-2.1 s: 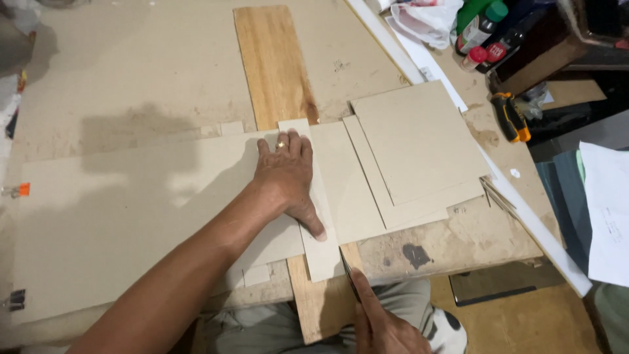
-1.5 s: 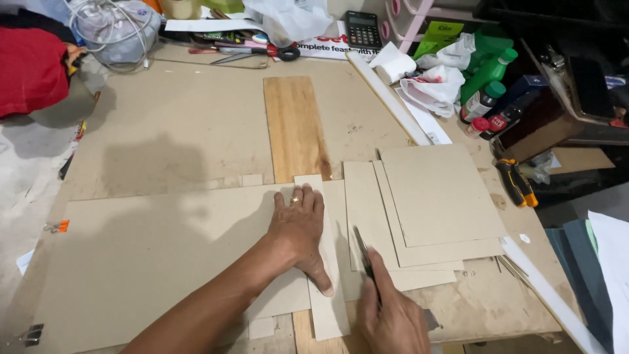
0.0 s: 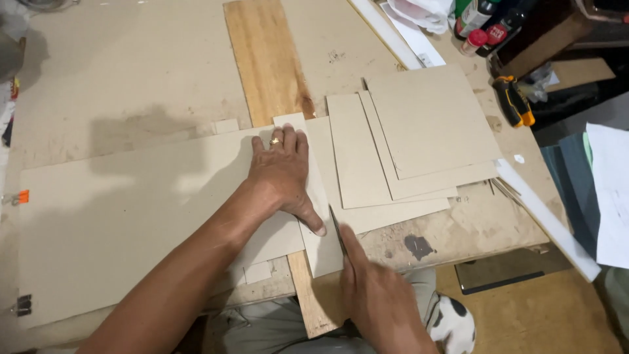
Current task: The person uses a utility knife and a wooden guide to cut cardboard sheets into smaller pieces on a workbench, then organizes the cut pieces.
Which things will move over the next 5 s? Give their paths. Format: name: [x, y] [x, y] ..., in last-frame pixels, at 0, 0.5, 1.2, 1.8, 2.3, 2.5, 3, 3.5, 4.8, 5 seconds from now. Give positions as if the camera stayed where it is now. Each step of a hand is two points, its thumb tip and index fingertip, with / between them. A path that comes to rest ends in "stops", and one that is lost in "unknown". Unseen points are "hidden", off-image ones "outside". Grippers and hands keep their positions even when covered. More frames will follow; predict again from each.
utility knife: [338, 231] [347, 260] [366, 208] [311, 132] [316, 158] [329, 199] [354, 270] [325, 143] [358, 274] [408, 247]
right hand: [345, 267]/[345, 226] [353, 310]/[353, 267] [370, 240]/[374, 206] [319, 162]/[319, 130] [328, 180]/[324, 155] [340, 231]/[339, 192] [369, 308]/[368, 264] [332, 174]/[332, 140] [367, 307]/[368, 260] [414, 280]/[419, 241]

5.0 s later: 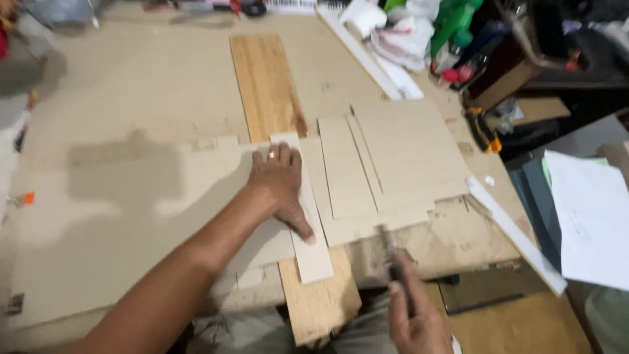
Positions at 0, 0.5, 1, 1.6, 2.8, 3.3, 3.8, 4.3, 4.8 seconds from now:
utility knife: [390, 254] [338, 178] [300, 141] [294, 170] [508, 220] [514, 245] stops
narrow beige guide strip: [306, 208] [306, 208] [306, 208] [306, 208] [308, 205] [279, 211] [125, 231] [125, 238] [125, 238]
stack of cut cardboard squares: [399, 157] [399, 157] [399, 157] [399, 157] [399, 157] [395, 160] [375, 173] [378, 166] [464, 200]
single cardboard square: [410, 146] [410, 146] [410, 146] [410, 146] [410, 146] [409, 147] [381, 159] [381, 152] [466, 196]
left hand: [310, 246]/[296, 148] [311, 247]/[294, 150] [311, 246]/[293, 156] [308, 248]/[292, 152] [325, 244]/[297, 187] [286, 266]/[259, 208] [199, 255]/[167, 252] [324, 271]/[310, 232] [400, 216]/[387, 175]
right hand: [396, 288]/[401, 252] [340, 212]/[341, 184] [310, 174]/[309, 154] [321, 200]/[317, 169] [474, 223]/[487, 211] [418, 169]/[456, 153] [408, 199]/[439, 162] [410, 169]/[424, 162] [458, 233]/[469, 206]

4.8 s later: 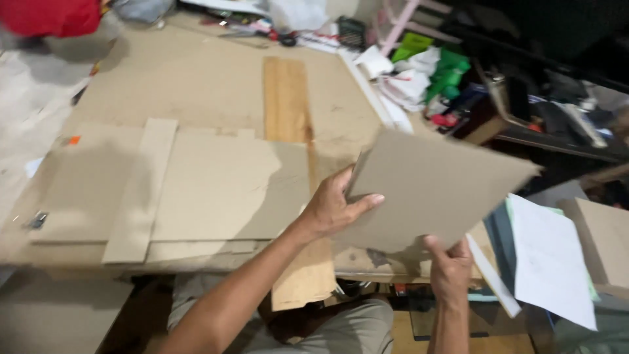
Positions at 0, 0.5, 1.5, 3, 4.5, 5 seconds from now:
stack of cut cardboard squares: [432, 192] [430, 236] [423, 231] [281, 219] [269, 233] [273, 231]
single cardboard square: [434, 192] [427, 239] [419, 234] [283, 221] [273, 231] [276, 231]
black pen: hidden [383, 183] [383, 183] [383, 183] [363, 177] [378, 186]
left hand: [381, 198]/[376, 170] [389, 234]/[376, 210] [379, 233]/[366, 210] [251, 212]/[243, 211] [223, 235]/[228, 229] [234, 243]/[219, 231]
right hand: [428, 237]/[441, 217] [434, 258]/[454, 237] [443, 268]/[448, 261] [343, 236]/[339, 235] [362, 188]/[374, 164] [373, 193]/[373, 195]

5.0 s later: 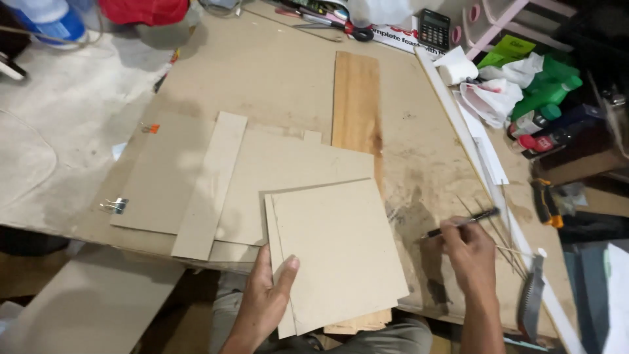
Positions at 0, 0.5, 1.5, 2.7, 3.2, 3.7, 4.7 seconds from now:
stack of cut cardboard squares: [336, 254] [324, 255] [331, 257] hidden hidden hidden hidden
single cardboard square: [339, 254] [325, 255] [334, 256] outside outside outside outside
black pen: [460, 223] [423, 244] [422, 267] outside outside outside outside
white paper sheet with handwriting: [619, 300] [619, 300] [619, 300] [619, 300] outside [540, 188] [458, 176]
left hand: [294, 259]/[276, 239] [299, 263]/[284, 240] [295, 262]/[296, 247] [382, 121]/[391, 121] outside/[596, 319] [507, 208]/[498, 193] [623, 330]/[591, 299]
right hand: [444, 223]/[443, 223] [405, 247]/[397, 250] [411, 270]/[405, 267] outside outside outside outside

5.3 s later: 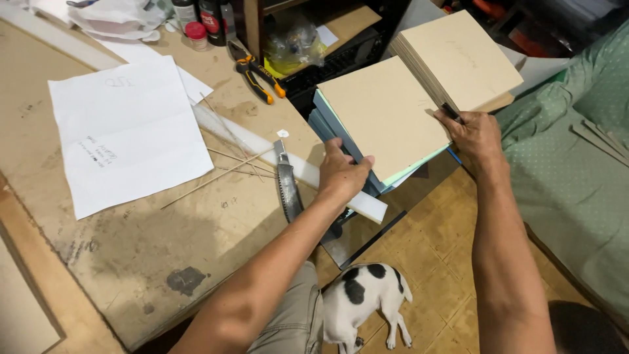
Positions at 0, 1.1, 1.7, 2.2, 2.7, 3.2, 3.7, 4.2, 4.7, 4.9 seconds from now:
black pen: [451, 113] [448, 114] [479, 118] [479, 120] [477, 119] [474, 126] [476, 123] [477, 120] [484, 122] [482, 124]
left hand: [368, 158]/[336, 143] [379, 171]/[354, 147] [382, 175]/[353, 146] [383, 178]/[355, 148] [379, 152]/[337, 125] [337, 100]/[317, 84] [331, 92]/[319, 87] [336, 91]/[321, 86] stops
right hand: [440, 112]/[456, 136] [434, 114]/[456, 132] [455, 125]/[457, 128] [457, 127]/[461, 134] [455, 125]/[457, 133] [457, 124]/[474, 146] [454, 124]/[465, 143] [456, 123]/[461, 140] [465, 122]/[463, 134] [460, 127]/[462, 137]

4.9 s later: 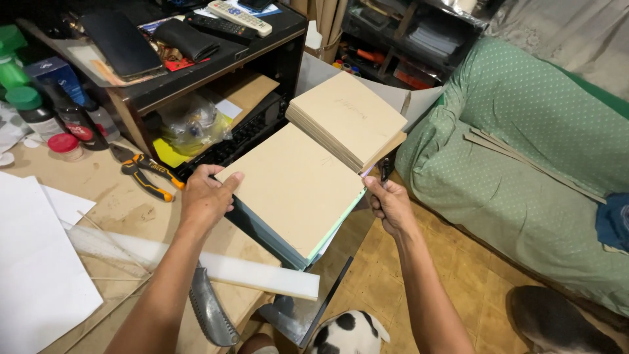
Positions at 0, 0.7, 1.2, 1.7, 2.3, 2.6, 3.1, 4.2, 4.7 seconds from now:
single cardboard square: [292, 188] [292, 186] [294, 187] [296, 187] [298, 185] [297, 184] [307, 176] outside outside
black pen: [383, 172] [383, 174] [382, 177] [381, 178] [381, 176] [381, 177] [382, 174] outside outside
bundle of blue and green folders: [286, 201] [284, 201] [285, 201] [286, 201] [286, 200] [286, 198] [292, 193] outside outside
left hand: [237, 175]/[223, 174] [235, 174]/[220, 172] [237, 176]/[220, 173] [241, 177]/[222, 173] [262, 192]/[214, 191] [266, 186]/[231, 189] [283, 187]/[250, 176] unknown
right hand: [366, 178]/[371, 187] [362, 181]/[367, 186] [363, 182]/[366, 185] [365, 182]/[369, 191] [365, 181]/[375, 192] [364, 179]/[372, 190] [365, 181]/[369, 188] outside outside

